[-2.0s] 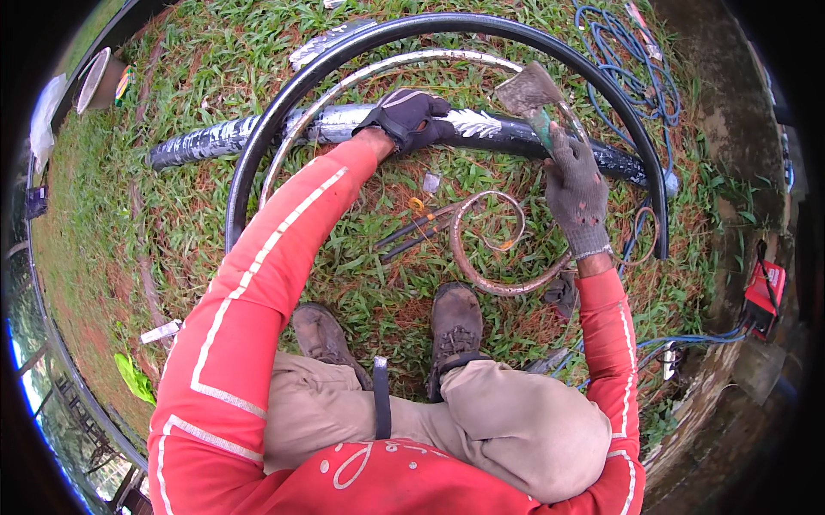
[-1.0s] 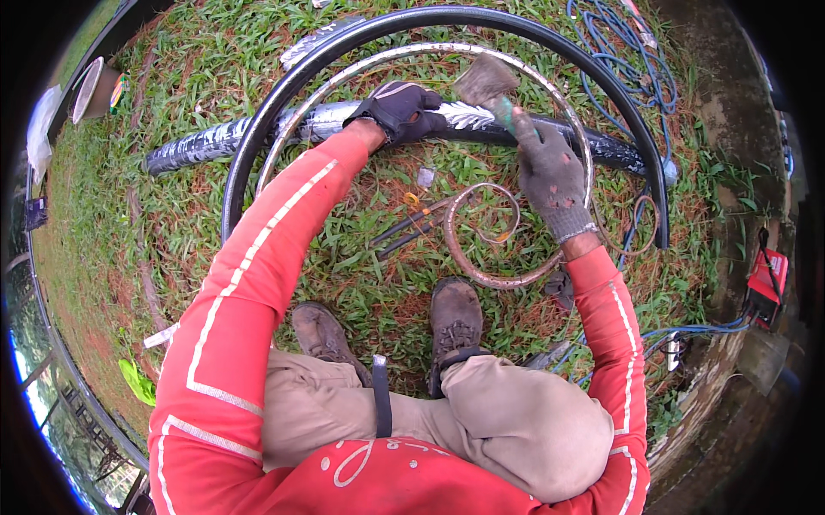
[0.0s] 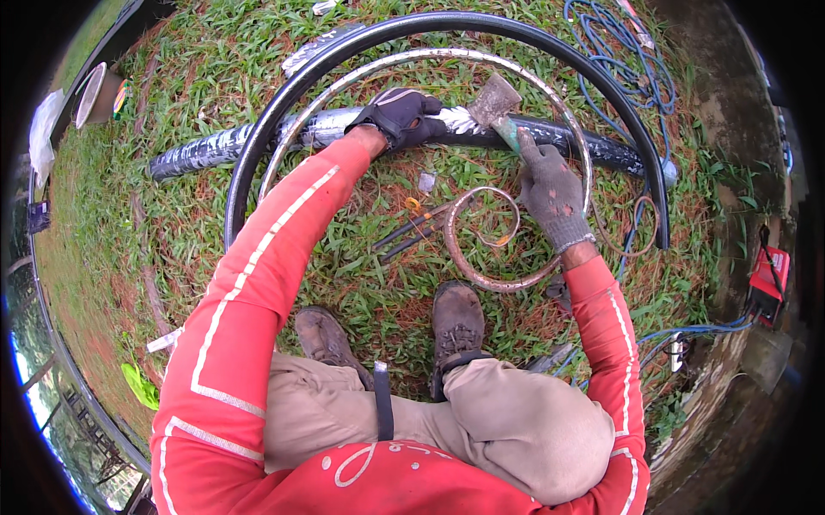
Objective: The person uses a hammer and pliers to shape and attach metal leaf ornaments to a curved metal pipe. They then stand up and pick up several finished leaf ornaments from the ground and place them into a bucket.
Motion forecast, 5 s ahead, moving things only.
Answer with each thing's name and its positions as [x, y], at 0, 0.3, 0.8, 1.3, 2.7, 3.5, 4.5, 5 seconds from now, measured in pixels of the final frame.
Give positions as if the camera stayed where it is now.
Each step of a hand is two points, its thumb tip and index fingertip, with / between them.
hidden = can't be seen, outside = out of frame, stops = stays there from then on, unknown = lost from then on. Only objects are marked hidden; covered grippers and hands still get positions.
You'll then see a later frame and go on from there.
green-handled hammer: [507, 125] [532, 183] [526, 204] hidden [542, 224] stops
silver metal leaf ornament: [455, 120] [470, 122] [467, 116] [519, 157] [508, 215] [491, 233] [499, 246] [491, 247]
left hand: [445, 129]/[439, 107] [456, 132]/[454, 104] [441, 124]/[446, 109] [490, 202]/[501, 191] [491, 256]/[509, 226] [483, 268]/[502, 231] [481, 276]/[508, 229] [480, 279]/[514, 217]
right hand: [535, 173]/[522, 134] [545, 217]/[547, 177] [524, 177]/[540, 146] [514, 169]/[538, 124] [501, 231]/[525, 176] [489, 247]/[499, 205] [495, 268]/[516, 207] [496, 252]/[514, 203]

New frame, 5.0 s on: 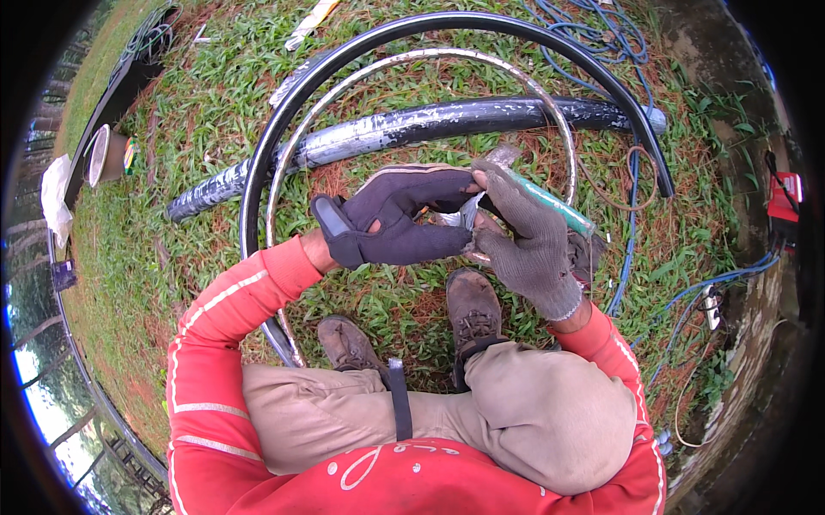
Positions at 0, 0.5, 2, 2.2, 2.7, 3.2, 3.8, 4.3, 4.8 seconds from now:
pliers with orange and black handles: [406, 231] [406, 231] [458, 239] [483, 232] [579, 178] [511, 181] [482, 211] [475, 208] [471, 216]
silver metal leaf ornament: [467, 214] [369, 131] [357, 138] [370, 136] [392, 172] [404, 173] [413, 175] [407, 180] [408, 185]
left hand: [461, 245]/[482, 181] [348, 107]/[373, 84] [326, 100]/[357, 101] [331, 102]/[366, 89] [371, 149]/[413, 122] [404, 194]/[427, 131] [422, 224]/[432, 136] [421, 223]/[421, 148] [417, 225]/[422, 159]
right hand: [478, 221]/[476, 167] [413, 224]/[420, 185] [460, 292]/[454, 256] [485, 304]/[476, 276] [559, 314]/[547, 249] [516, 257]/[509, 221] [497, 257]/[489, 229] [501, 250]/[495, 223] [495, 255]/[490, 227]

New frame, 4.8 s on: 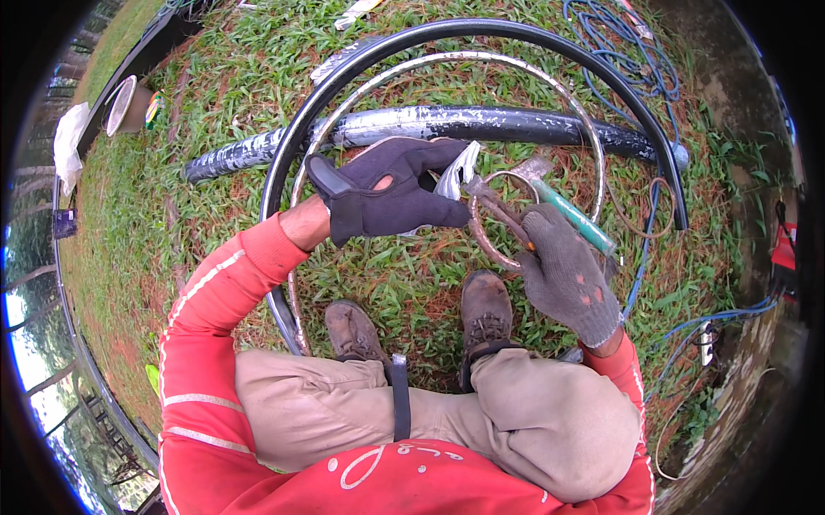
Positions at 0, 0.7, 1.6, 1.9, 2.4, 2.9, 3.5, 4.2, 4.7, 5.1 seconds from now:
pliers with orange and black handles: [507, 216] [503, 211] [496, 217] [489, 231] [493, 244] [499, 255] [493, 257] [499, 255] [495, 242] [495, 238]
silver metal leaf ornament: [456, 175] [455, 172] [442, 209] [438, 221] [443, 242] [450, 253] [446, 238] [449, 237] [449, 225] [450, 229]
left hand: [461, 215]/[471, 153] [470, 213]/[468, 147] [458, 199]/[464, 183] [453, 209]/[448, 196] [452, 224]/[453, 211] [451, 244]/[457, 224] [444, 270]/[456, 223] [445, 273]/[471, 220] [446, 263]/[473, 201] [448, 270]/[473, 207]
right hand: [527, 257]/[528, 229] [516, 236]/[516, 202] [500, 232]/[503, 209] [505, 260]/[500, 216] [513, 271]/[501, 227] [519, 267]/[504, 238] [508, 288]/[499, 250] [506, 283]/[501, 233] [507, 274]/[504, 224] [517, 265]/[514, 217]

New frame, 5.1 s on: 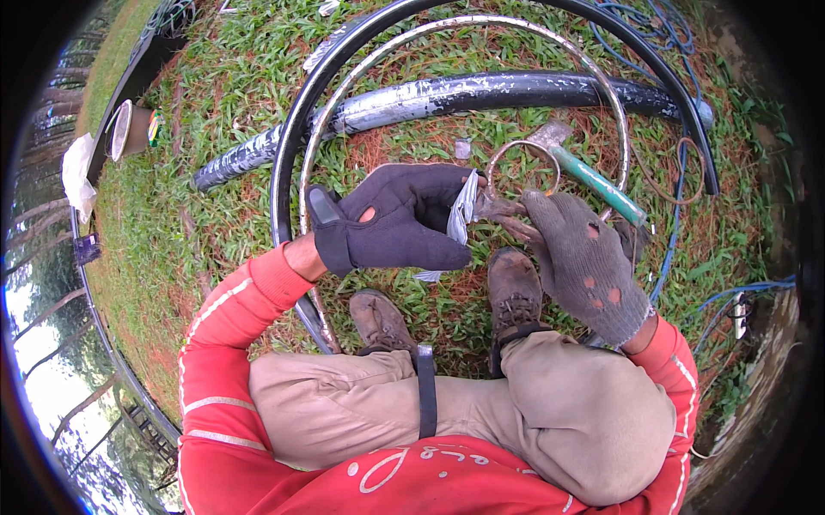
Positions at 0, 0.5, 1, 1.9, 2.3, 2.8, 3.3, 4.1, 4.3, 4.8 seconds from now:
pliers with orange and black handles: [513, 218] [517, 224] [512, 229] [515, 241] [515, 243] [513, 224] [511, 223] [480, 282] [477, 286] [486, 281]
silver metal leaf ornament: [462, 214] [460, 211] [454, 221] [458, 234] [462, 237] [457, 223] [454, 225] [420, 284] [420, 287] [424, 279]
left hand: [462, 260]/[485, 186] [470, 250]/[471, 187] [462, 251]/[468, 195] [457, 261]/[467, 220] [457, 262]/[476, 223] [461, 253]/[469, 204] [464, 259]/[456, 214] [422, 306]/[433, 271] [420, 309]/[431, 279] [422, 304]/[433, 262]
right hand: [540, 246]/[532, 194] [546, 238]/[535, 206] [543, 247]/[529, 213] [525, 255]/[527, 227] [523, 256]/[511, 213] [530, 250]/[523, 203] [542, 249]/[530, 198] [515, 295]/[501, 266] [512, 295]/[501, 272] [526, 290]/[495, 259]

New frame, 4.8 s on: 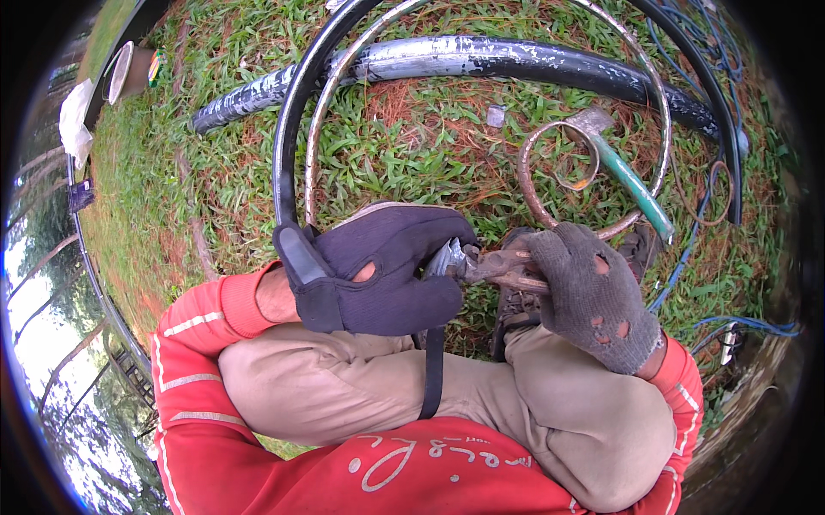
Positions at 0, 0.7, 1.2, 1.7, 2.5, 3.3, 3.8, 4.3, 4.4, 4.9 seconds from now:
pliers with orange and black handles: [511, 269] [515, 268] [523, 247] [525, 243] [522, 254] [582, 191] [561, 162] [557, 155] stops
silver metal leaf ornament: [447, 260] [451, 256] [457, 230] [463, 227] [452, 236] [485, 176] [494, 109] [503, 114] [501, 115] [496, 126]
left hand: [443, 288]/[459, 241] [439, 289]/[464, 239] [457, 264]/[476, 196] [460, 266]/[477, 192] [456, 268]/[447, 208] [423, 119]/[441, 129] [439, 131]/[438, 110] [439, 140]/[451, 117] [438, 141]/[448, 118] [437, 155]/[439, 123]
right hand: [550, 284]/[526, 248] [548, 282]/[529, 245] [548, 269]/[544, 227] [545, 269]/[549, 229] [553, 277]/[543, 236] [586, 209]/[586, 189] [557, 187]/[553, 154] [562, 187]/[565, 142] [564, 185]/[565, 140] [564, 183]/[570, 155]

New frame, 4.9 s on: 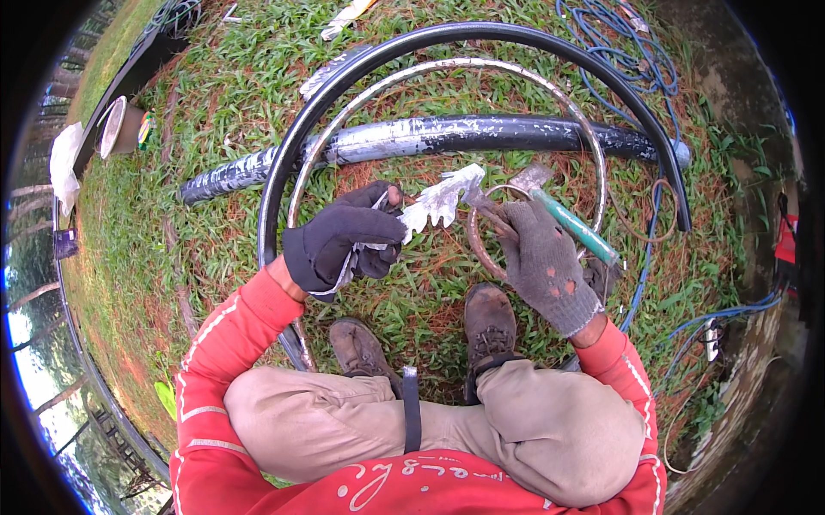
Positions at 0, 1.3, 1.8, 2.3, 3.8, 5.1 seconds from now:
pliers with orange and black handles: [495, 219] [473, 243] [478, 222] [507, 137] [498, 136] [414, 221]
silver metal leaf ornament: [440, 201] [430, 197] [434, 117] [456, 126] [468, 129] [323, 94]
silver metal leaf ornament: [349, 260] [342, 232] [388, 163] [390, 150] hidden [335, 57]
left hand: [395, 230]/[395, 204] [394, 196]/[383, 184] [426, 126]/[417, 133] [434, 135]/[425, 129] [455, 125]/[425, 104] [305, 56]/[336, 60]
right hand: [505, 238]/[507, 214] [483, 264]/[481, 229] [468, 256]/[471, 209] [521, 167]/[515, 131] [527, 172]/[506, 134] [416, 263]/[433, 222]

